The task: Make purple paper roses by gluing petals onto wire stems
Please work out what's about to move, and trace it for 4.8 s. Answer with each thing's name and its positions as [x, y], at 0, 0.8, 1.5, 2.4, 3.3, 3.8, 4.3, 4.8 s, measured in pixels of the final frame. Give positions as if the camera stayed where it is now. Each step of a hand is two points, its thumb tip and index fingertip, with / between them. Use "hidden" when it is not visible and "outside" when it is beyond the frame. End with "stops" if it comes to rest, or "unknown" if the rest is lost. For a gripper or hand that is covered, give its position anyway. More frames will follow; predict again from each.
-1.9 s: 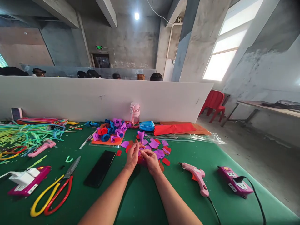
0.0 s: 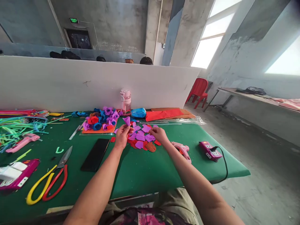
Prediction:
purple paper petal: hidden hidden [141, 131] [143, 146] [147, 157] [147, 157] [147, 158] [146, 160]
pink hot glue gun with orange trigger: [182, 149] [182, 149] [182, 149] [182, 149] [182, 149] [183, 155] [164, 159] [160, 159]
left hand: [130, 127]/[130, 126] [130, 128]/[131, 127] [128, 127]/[130, 126] [146, 143]/[143, 141] [151, 156]/[147, 153] [150, 156]/[146, 153] [149, 156]/[145, 154] [148, 156]/[145, 155]
right hand: [150, 130]/[149, 134] [141, 136]/[141, 137] [143, 132]/[143, 135] [143, 147]/[146, 148] [183, 156]/[187, 158] [183, 158]/[179, 161] [164, 167]/[164, 168] [160, 168]/[159, 168]

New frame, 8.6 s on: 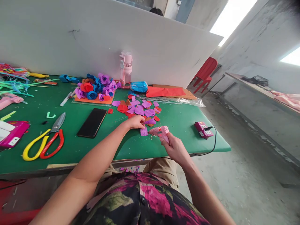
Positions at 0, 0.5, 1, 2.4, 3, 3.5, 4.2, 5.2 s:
purple paper petal: [144, 131] [144, 131] [144, 131] [143, 132] [143, 132] [144, 131] [144, 131] [139, 119]
pink hot glue gun with orange trigger: [161, 131] [159, 132] [159, 131] [158, 132] [156, 132] [162, 131] [163, 131] [175, 122]
left hand: [145, 129]/[142, 127] [145, 129]/[142, 127] [145, 129]/[142, 127] [145, 129]/[142, 127] [144, 129]/[143, 128] [145, 129]/[142, 127] [146, 129]/[141, 126] [141, 116]/[137, 115]
right hand: [161, 139]/[161, 139] [160, 139]/[160, 141] [160, 139]/[160, 140] [159, 139]/[159, 139] [157, 139]/[157, 139] [163, 138]/[162, 139] [163, 137]/[164, 142] [178, 120]/[179, 123]

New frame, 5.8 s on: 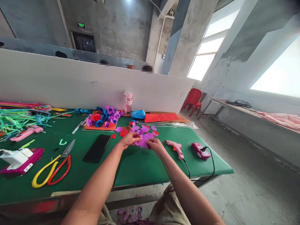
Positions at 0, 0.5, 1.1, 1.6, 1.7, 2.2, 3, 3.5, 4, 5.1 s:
purple paper rose on wire stem: hidden [136, 122] [133, 119] [143, 117] [145, 119] [144, 122] stops
purple paper petal: [143, 142] [142, 123] [141, 123] [147, 123] [148, 123] [147, 123] [146, 123] hidden hidden hidden
left hand: [143, 139]/[141, 139] [135, 128]/[136, 129] [135, 127]/[133, 128] [144, 125]/[142, 125] [145, 126]/[143, 127] [144, 129]/[142, 129] stops
right hand: [145, 141]/[146, 144] [146, 124]/[144, 126] [144, 123]/[142, 126] [150, 123]/[148, 125] [151, 123]/[149, 125] [149, 124]/[147, 126] stops

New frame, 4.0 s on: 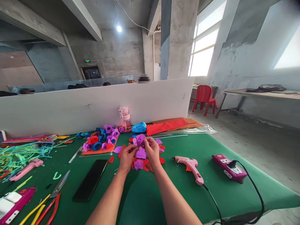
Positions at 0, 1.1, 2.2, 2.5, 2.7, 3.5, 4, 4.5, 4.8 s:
purple paper rose on wire stem: [140, 139] [140, 140] [140, 140] [140, 140] [140, 140] [135, 139] [137, 137] [134, 139] [133, 140]
left hand: [140, 148]/[139, 148] [140, 148]/[139, 148] [139, 148]/[139, 149] [139, 148]/[139, 149] [139, 148]/[139, 149] [136, 146]/[137, 147] [130, 143]/[131, 144] stops
right hand: [144, 139]/[143, 142] [144, 139]/[143, 142] [144, 140]/[142, 143] [144, 140]/[143, 144] [144, 140]/[142, 143] [135, 146]/[135, 141] [137, 144]/[138, 141] [135, 147]/[135, 143] [134, 147]/[134, 144]

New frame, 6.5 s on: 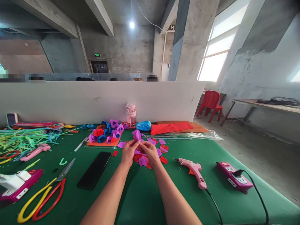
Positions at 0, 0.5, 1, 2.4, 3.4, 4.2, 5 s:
pink hot glue gun with orange trigger: [194, 168] [194, 168] [194, 168] [194, 168] [193, 168] [159, 150] [155, 149]
left hand: [140, 141]/[141, 141] [141, 142]/[141, 143] [140, 142]/[139, 143] [140, 142]/[139, 141] [142, 144]/[138, 144] [142, 147]/[139, 147] [143, 149]/[142, 147]
right hand: [140, 142]/[139, 145] [141, 143]/[139, 139] [140, 147]/[137, 138] [139, 143]/[139, 141] [196, 175]/[200, 180] [155, 161]/[157, 160] [154, 160]/[154, 157]

